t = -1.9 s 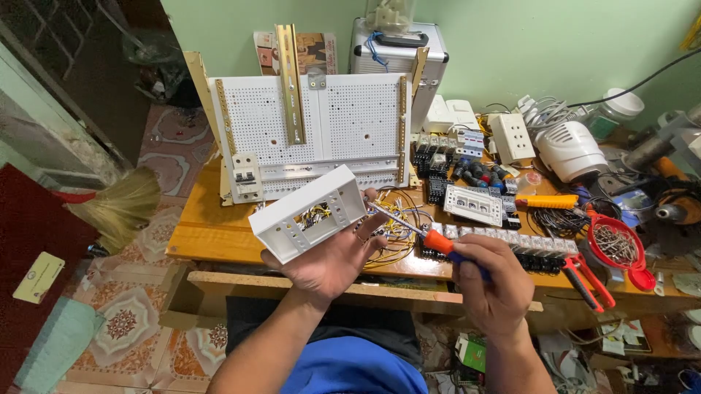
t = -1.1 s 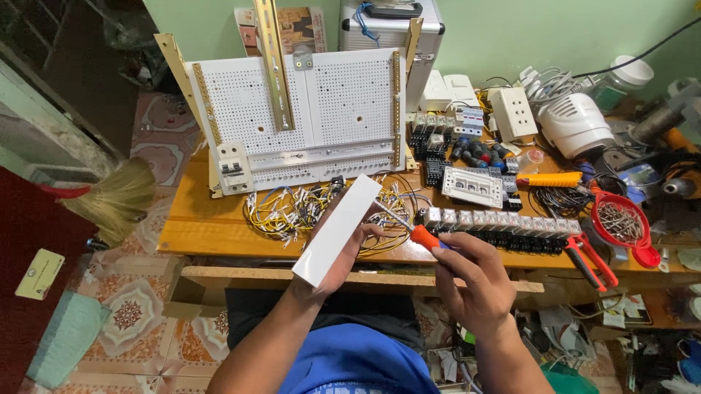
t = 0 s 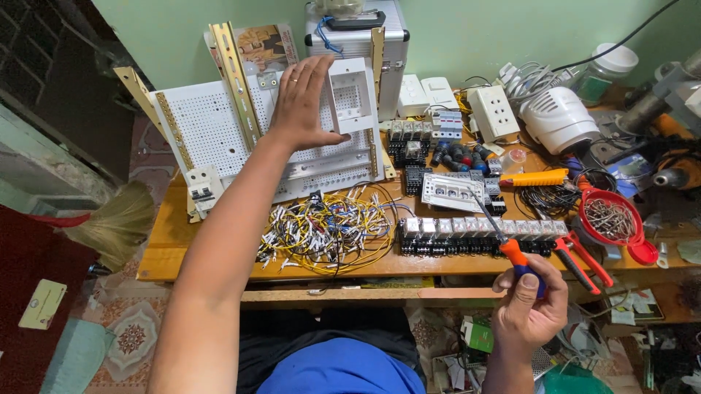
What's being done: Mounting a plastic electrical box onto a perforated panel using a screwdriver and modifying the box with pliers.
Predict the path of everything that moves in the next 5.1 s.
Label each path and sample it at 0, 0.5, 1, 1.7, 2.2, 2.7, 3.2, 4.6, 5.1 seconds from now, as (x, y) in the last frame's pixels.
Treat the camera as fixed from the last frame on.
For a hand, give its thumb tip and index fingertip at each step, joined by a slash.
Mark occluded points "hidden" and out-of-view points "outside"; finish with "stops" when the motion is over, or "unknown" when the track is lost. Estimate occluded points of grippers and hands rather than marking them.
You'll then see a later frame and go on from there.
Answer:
orange and blue screwdriver: (510, 250) (496, 248) (483, 201) (394, 91) (398, 93) (383, 82) (380, 78) (370, 78) (379, 97)
small metal screw: (471, 192) (453, 198) (424, 164) (352, 83) (356, 84) (347, 81) hidden hidden hidden
right hand: (530, 277)/(531, 265) (518, 273)/(518, 261) (510, 225)/(510, 214) (412, 96)/(409, 89) (415, 99)/(412, 92) (395, 84)/(393, 76) (392, 81)/(390, 72) (390, 89)/(384, 72) (393, 92)/(386, 74)

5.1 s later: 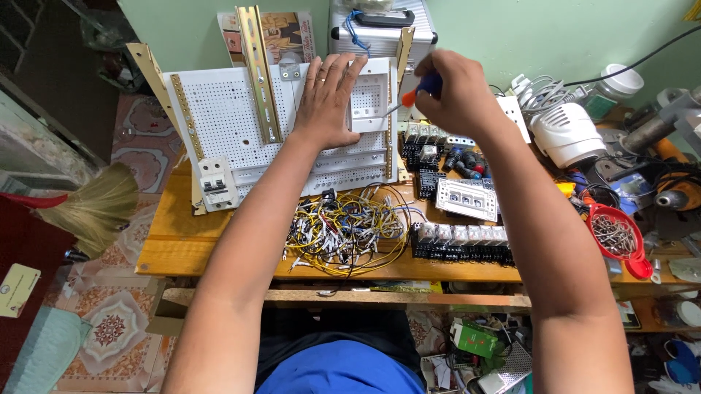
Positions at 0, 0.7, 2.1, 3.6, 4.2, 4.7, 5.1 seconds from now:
white plastic electrical box: (368, 96) (369, 104) (368, 99) (323, 159) (460, 265) (446, 279) (433, 282)
orange and blue screwdriver: (410, 98) (410, 81) (424, 72) (471, 164) (501, 299) (484, 312) (475, 309)
left hand: (360, 137)/(364, 58) (366, 138)/(371, 92) (369, 141)/(374, 111) (308, 198)/(321, 191) (397, 186)/(396, 174) (362, 149)/(365, 147) (364, 177)/(364, 174)
right hand: (425, 94)/(420, 75) (422, 74)/(426, 45) (444, 63)/(452, 34) (483, 139)/(499, 132) (479, 288)/(488, 273) (465, 300)/(471, 284) (452, 303)/(457, 286)

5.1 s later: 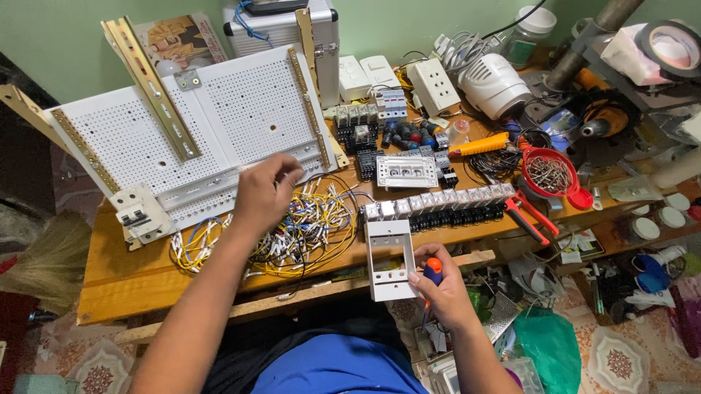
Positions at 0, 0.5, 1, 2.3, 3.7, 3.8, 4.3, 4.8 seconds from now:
white plastic electrical box: (391, 260) (389, 259) (391, 263) (297, 269) (256, 273) (250, 272) (192, 287) (180, 300)
orange and blue screwdriver: (432, 278) (432, 278) (435, 283) (422, 174) stops
red-handled pliers: (527, 213) (527, 213) (527, 213) (527, 213) (573, 249) (587, 264) (351, 318) (273, 358)
left hand: (301, 173)/(301, 170) (326, 174)/(342, 179) (359, 180)/(355, 165) (250, 258)/(316, 241) (238, 298)/(275, 241) (230, 292)/(276, 241) (170, 324)/(208, 247) (166, 346)/(195, 263)
right hand: (410, 276)/(415, 259) (408, 275)/(414, 260) (410, 281)/(418, 265) (429, 166)/(430, 146) (576, 259)/(583, 240) (605, 268)/(592, 240) (380, 317)/(341, 297) (289, 327)/(266, 341)

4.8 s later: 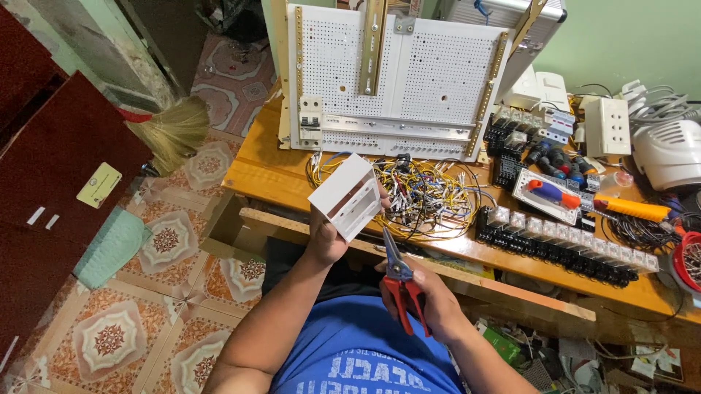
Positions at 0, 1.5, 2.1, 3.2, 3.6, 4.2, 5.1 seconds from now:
white plastic electrical box: (347, 198) (368, 207) (372, 214) (412, 266) (419, 261) (429, 282) (342, 210)
red-handled pliers: (401, 285) (384, 258) (388, 257) (389, 281) (392, 286) (395, 292) (392, 276)
left hand: (330, 228)/(364, 175) (349, 230)/(378, 184) (353, 243)/(381, 188) (411, 306)/(428, 228) (416, 304)/(429, 225) (429, 323)/(452, 247) (318, 258)/(338, 182)
right hand: (415, 269)/(377, 271) (386, 265)/(360, 255) (387, 264)/(364, 242) (359, 287)/(361, 285) (361, 303)/(355, 284) (362, 288)/(370, 293) (365, 290)/(375, 290)

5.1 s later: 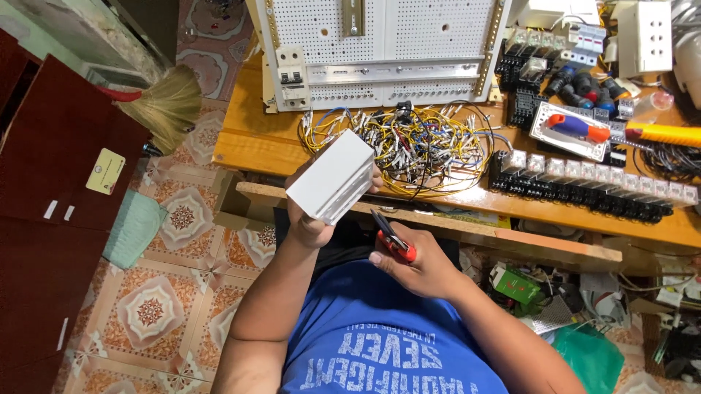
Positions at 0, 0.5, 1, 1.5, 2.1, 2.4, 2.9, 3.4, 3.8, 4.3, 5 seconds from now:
white plastic electrical box: (331, 177) (364, 192) (378, 211) (403, 236) (328, 180) (349, 194) (375, 235) (321, 167) (287, 163) (248, 157) (253, 179)
red-handled pliers: (395, 241) (394, 241) (401, 245) (386, 238) (386, 238) (385, 240) (402, 251) (380, 245) (437, 251) outside outside
small white plastic fragment: hidden hidden hidden hidden hidden hidden hidden (355, 221) (444, 213) outside outside
left hand: (310, 233)/(323, 146) (337, 242)/(370, 157) (363, 257)/(388, 169) (360, 273)/(419, 192) (321, 236)/(355, 152) (337, 253)/(357, 155) (356, 253)/(387, 188) (277, 169)/(349, 133) (243, 180)/(309, 125) (235, 192)/(276, 137) (239, 190)/(267, 145)
right hand: (371, 256)/(382, 255) (375, 254)/(390, 261) (377, 249)/(395, 259) (360, 242)/(363, 247) (365, 246)/(372, 246) (367, 251)/(374, 245) (363, 245)/(382, 253) (367, 258)/(373, 258) (436, 266)/(424, 278) (693, 275)/(690, 298) (681, 287)/outside

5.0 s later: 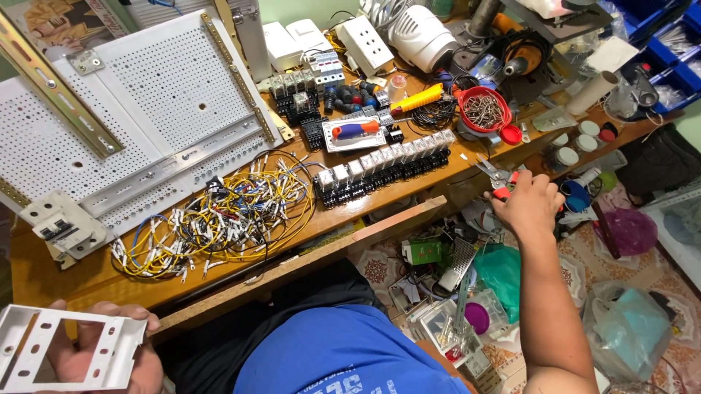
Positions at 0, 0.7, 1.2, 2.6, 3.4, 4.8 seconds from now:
white plastic electrical box: (71, 350) (61, 339) (41, 360) (169, 317) (233, 189) (233, 189)
orange and blue screwdriver: (367, 127) (367, 127) (367, 127) (326, 91) (302, 122) (327, 98)
red-handled pliers: (504, 184) (488, 118) (402, 68) (431, 81) stops
left hand: (38, 383)/(61, 309) (61, 378)/(75, 294) (110, 346)/(60, 315) (149, 285)/(222, 268) (261, 148)/(266, 127) (271, 122)/(272, 122)
right hand: (487, 194)/(523, 179) (471, 128)/(481, 89) (386, 74)/(415, 57) (317, 103)/(323, 75) (304, 109)/(306, 94) (365, 86)/(367, 64)

